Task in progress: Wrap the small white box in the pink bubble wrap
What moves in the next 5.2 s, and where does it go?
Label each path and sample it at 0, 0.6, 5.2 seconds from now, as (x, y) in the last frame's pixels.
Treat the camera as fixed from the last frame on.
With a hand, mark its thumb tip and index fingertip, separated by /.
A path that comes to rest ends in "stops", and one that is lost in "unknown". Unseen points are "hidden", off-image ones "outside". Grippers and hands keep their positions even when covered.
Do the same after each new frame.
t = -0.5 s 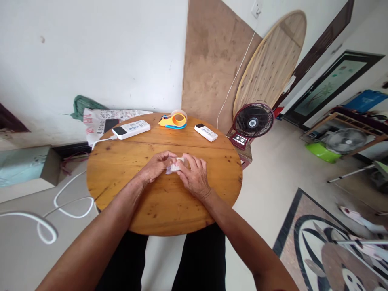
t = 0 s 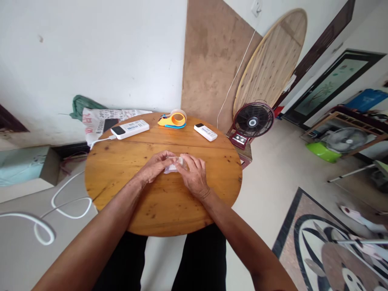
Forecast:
right hand: (181, 169)/(174, 164) (187, 170)/(186, 155) (228, 266)/(222, 270)

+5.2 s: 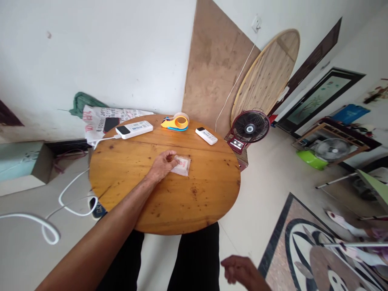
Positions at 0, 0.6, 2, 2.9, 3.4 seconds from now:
right hand: (228, 262)/(222, 267) (189, 157)/(189, 149) (184, 165)/(180, 163) (188, 155)/(185, 156) (184, 159)/(182, 159)

